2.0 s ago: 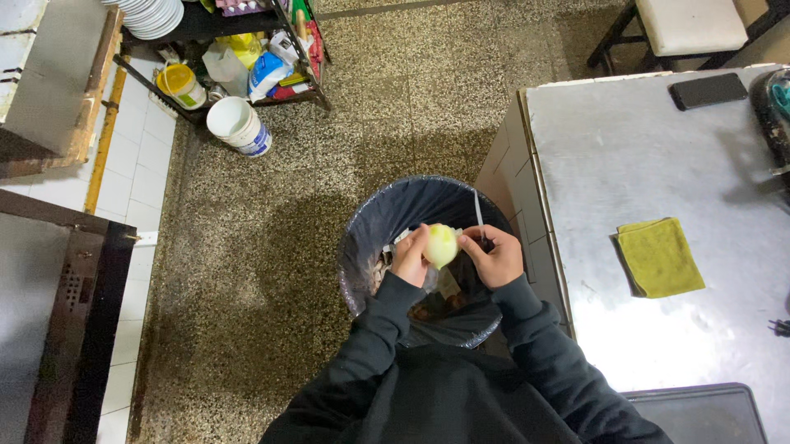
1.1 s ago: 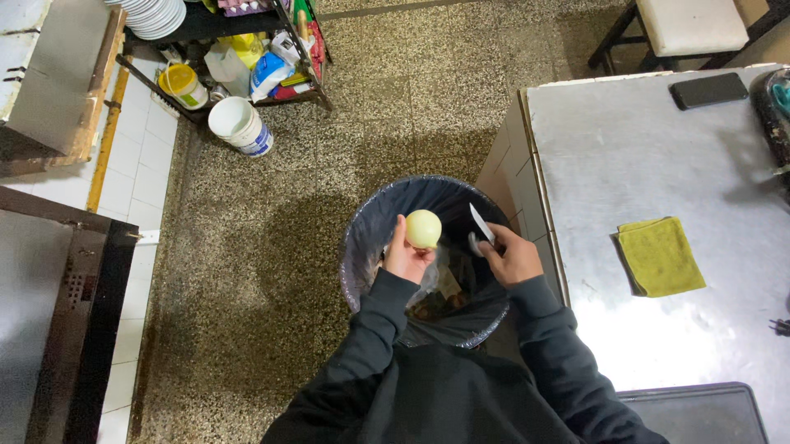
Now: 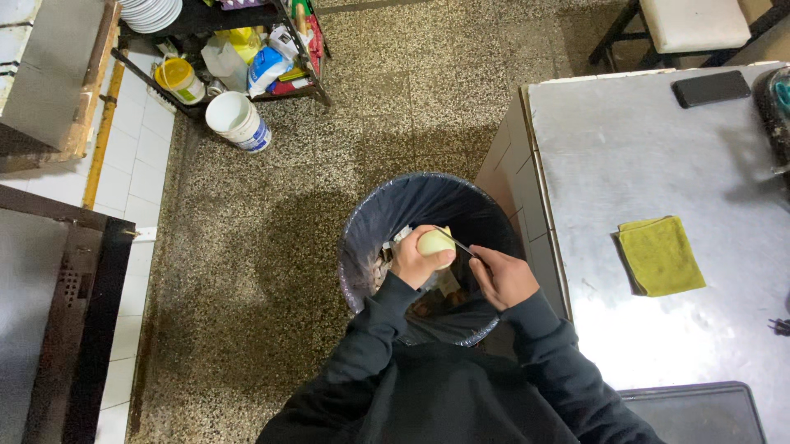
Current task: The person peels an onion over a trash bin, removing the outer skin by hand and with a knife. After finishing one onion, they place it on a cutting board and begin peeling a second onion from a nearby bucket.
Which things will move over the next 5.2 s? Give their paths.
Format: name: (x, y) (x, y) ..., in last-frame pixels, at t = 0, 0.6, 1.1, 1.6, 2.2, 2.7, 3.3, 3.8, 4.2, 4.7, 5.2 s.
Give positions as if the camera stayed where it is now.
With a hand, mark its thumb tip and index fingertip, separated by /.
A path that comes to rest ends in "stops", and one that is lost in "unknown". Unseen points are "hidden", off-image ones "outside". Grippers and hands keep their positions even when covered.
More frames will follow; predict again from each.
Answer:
peeled pale onion: (436, 245) (439, 247) (438, 249) (444, 253) (443, 251) (447, 253) (446, 255) (452, 252) stops
black-handled paring knife: (464, 248) (463, 247) (464, 253) (468, 254) (470, 254) (471, 247) (475, 227) (472, 228) (471, 225) (473, 223) (478, 230)
left hand: (460, 255)/(443, 228) (461, 262)/(438, 233) (458, 261)/(434, 235) (467, 267)/(441, 240) (463, 265)/(439, 236) (464, 271)/(443, 237) (458, 276)/(442, 234) (449, 274)/(441, 222) (433, 249)/(439, 230) (430, 239)/(435, 235) (454, 260)/(433, 224)
right hand: (476, 257)/(471, 240) (474, 259)/(481, 261) (473, 263)/(484, 272) (475, 262)/(488, 271) (480, 262)/(494, 272) (481, 257)/(494, 268) (463, 242)/(461, 240) (454, 262)/(458, 230) (446, 267)/(462, 222) (448, 267)/(461, 231) (453, 271)/(465, 234)

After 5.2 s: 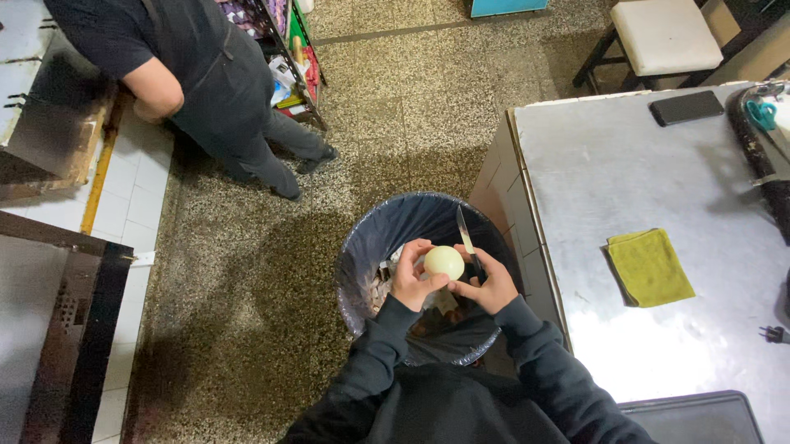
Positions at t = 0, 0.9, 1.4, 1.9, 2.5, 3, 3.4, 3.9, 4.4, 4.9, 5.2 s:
peeled pale onion: (443, 264) (463, 278) (469, 333) (502, 360) outside outside outside outside outside outside outside
black-handled paring knife: (469, 245) (479, 251) (461, 308) (473, 325) (541, 401) outside outside outside outside outside outside
left hand: (447, 275)/(426, 241) (433, 279)/(430, 268) (475, 326)/(460, 327) (475, 327)/(471, 328) (545, 394)/(540, 399) (588, 438)/(581, 443) outside outside outside outside outside
right hand: (447, 286)/(457, 250) (452, 294)/(476, 260) (454, 352)/(473, 316) (480, 371)/(520, 353) outside outside outside outside outside outside outside

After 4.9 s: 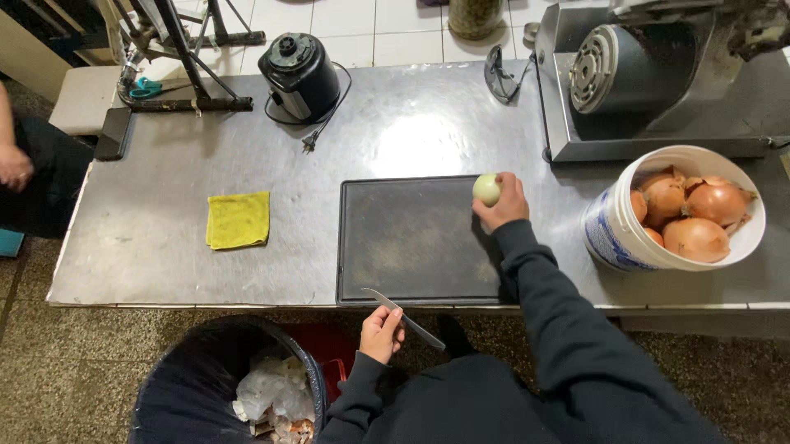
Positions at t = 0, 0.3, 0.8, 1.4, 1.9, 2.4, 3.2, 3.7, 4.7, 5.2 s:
peeled pale onion: (488, 189) (486, 193) (488, 195) (499, 200) (508, 193) stops
black-handled paring knife: (404, 319) (407, 314) (434, 284) (447, 274) (444, 275) (527, 276) (569, 286) (570, 298) (544, 280) (331, 320)
brown-skinned onion: (717, 202) (717, 202) (717, 202) (717, 202) (717, 202) (717, 202) (717, 202) (681, 204) (531, 234) (321, 378)
left hand: (399, 309)/(402, 322) (403, 305)/(402, 320) (430, 274)/(426, 290) (445, 263)/(441, 275) (444, 266)/(440, 277) (534, 273)/(525, 278) (693, 229)/(696, 202) (689, 241)/(670, 186) (540, 257)/(501, 212) (350, 379)/(299, 364)
right hand: (474, 203)/(498, 181) (475, 205)/(495, 185) (474, 211)/(494, 182) (478, 220)/(504, 186) (492, 223)/(526, 190) (516, 295)/(525, 286) (582, 303)/(579, 288) (578, 309)/(576, 300) (565, 297)/(555, 294) (348, 349)/(333, 328)

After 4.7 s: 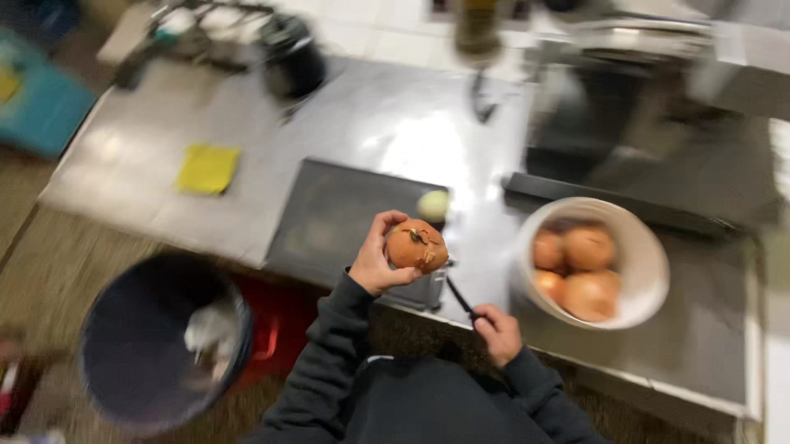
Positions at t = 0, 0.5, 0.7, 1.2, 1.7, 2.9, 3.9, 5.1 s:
black-handled paring knife: (462, 300) (241, 276) (173, 302) (146, 287) (127, 309) (96, 341) (100, 338) (128, 330)
brown-skinned onion: (416, 247) (215, 324) (168, 348) (128, 348) (90, 362) (66, 361) (83, 356) (84, 351)
left hand: (420, 270)/(406, 220) (243, 332)/(211, 307) (203, 345)/(172, 331) (145, 336)/(120, 349) (104, 352)/(91, 358) (106, 345)/(74, 351) (122, 341)/(89, 347) (123, 336)/(89, 341)
right hand: (474, 321)/(468, 316) (248, 306)/(242, 284) (183, 333)/(177, 311) (160, 308)/(158, 298) (144, 308)/(146, 308) (141, 336)/(102, 341) (143, 335)/(106, 337) (157, 326)/(132, 324)

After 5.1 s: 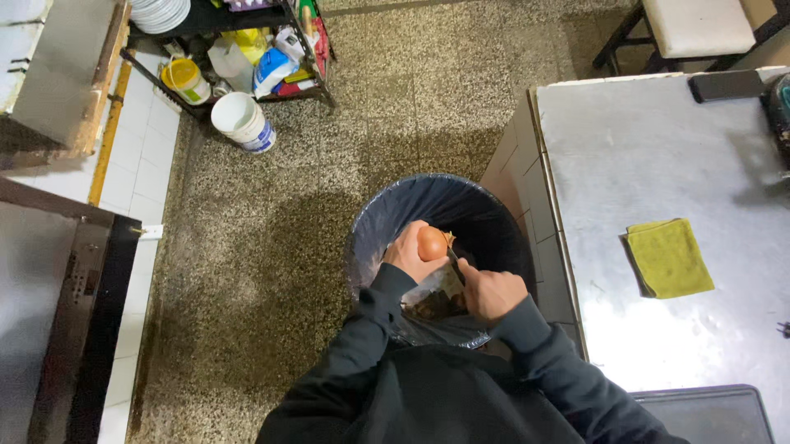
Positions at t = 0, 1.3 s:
black-handled paring knife: (453, 257) (482, 232)
right hand: (470, 285)/(460, 257) (497, 265)/(494, 249)

